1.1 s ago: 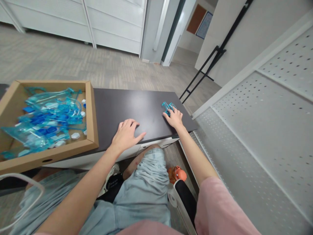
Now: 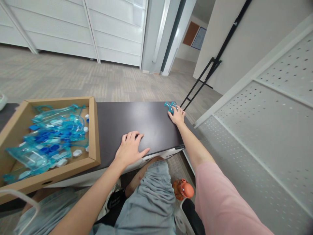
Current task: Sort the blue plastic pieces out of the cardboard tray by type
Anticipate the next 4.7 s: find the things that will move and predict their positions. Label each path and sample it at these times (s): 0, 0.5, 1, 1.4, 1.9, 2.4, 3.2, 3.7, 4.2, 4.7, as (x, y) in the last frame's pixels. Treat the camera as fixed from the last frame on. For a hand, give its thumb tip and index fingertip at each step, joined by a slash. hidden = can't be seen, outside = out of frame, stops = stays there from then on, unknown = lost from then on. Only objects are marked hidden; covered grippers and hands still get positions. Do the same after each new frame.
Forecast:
left hand: (148, 148)/(147, 138) (148, 148)/(146, 138) (148, 148)/(145, 138) (148, 148)/(147, 138) (146, 147)/(144, 137) (146, 147)/(144, 137) (147, 147)/(146, 137) (130, 143)/(131, 131) (82, 131)/(76, 125) (75, 126)/(75, 127)
right hand: (169, 112)/(172, 107) (167, 114)/(169, 109) (167, 114)/(171, 109) (168, 113)/(174, 109) (167, 111)/(173, 108) (167, 108)/(172, 106) (167, 108)/(171, 104) (141, 119)/(145, 115) stops

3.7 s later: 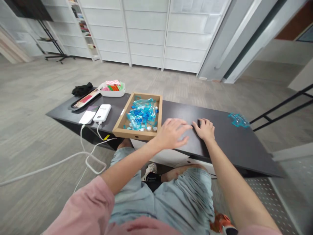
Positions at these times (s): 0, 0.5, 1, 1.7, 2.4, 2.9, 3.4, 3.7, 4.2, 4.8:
clear blue funnel piece: hidden hidden hidden (136, 93) (137, 94) (137, 93) (142, 105) (142, 105) hidden hidden
curved translucent blue track piece: hidden hidden hidden hidden hidden hidden hidden (134, 101) (144, 95) (185, 136)
left hand: (187, 136)/(189, 127) (153, 117)/(150, 112) (152, 112)/(152, 113) (131, 95)/(132, 93) (130, 90)/(128, 92) (128, 90)/(127, 91) (130, 98)/(133, 97) (133, 101)/(137, 100) (144, 103)/(147, 103) (185, 140)/(186, 139)

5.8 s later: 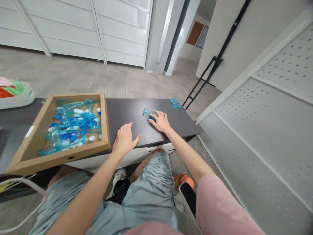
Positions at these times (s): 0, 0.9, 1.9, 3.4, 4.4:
curved translucent blue track piece: (148, 114) (167, 102) (169, 102) (164, 103) (164, 103)
left hand: (138, 134)/(135, 122) (138, 135)/(136, 126) (139, 135)/(139, 126) outside/(2, 124) (36, 127)/(40, 122)
right hand: (149, 120)/(149, 115) (165, 106)/(167, 106) (165, 106)/(170, 104) (168, 99)/(173, 96) (84, 123)/(89, 126)

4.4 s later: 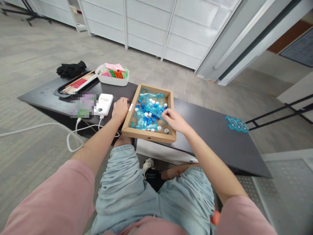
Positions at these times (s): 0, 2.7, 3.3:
straight translucent blue track piece: (156, 112) (257, 154) (257, 154)
right hand: (161, 115)/(163, 118) (232, 127)/(233, 126) (159, 118)/(157, 118)

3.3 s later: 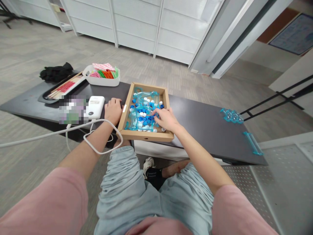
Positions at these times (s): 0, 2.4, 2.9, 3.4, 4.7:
curved translucent blue track piece: (151, 116) (222, 112) (222, 112) stops
right hand: (154, 117)/(152, 117) (211, 116)/(216, 113) (214, 114)/(217, 112) (230, 114)/(226, 114) (160, 100)/(158, 104)

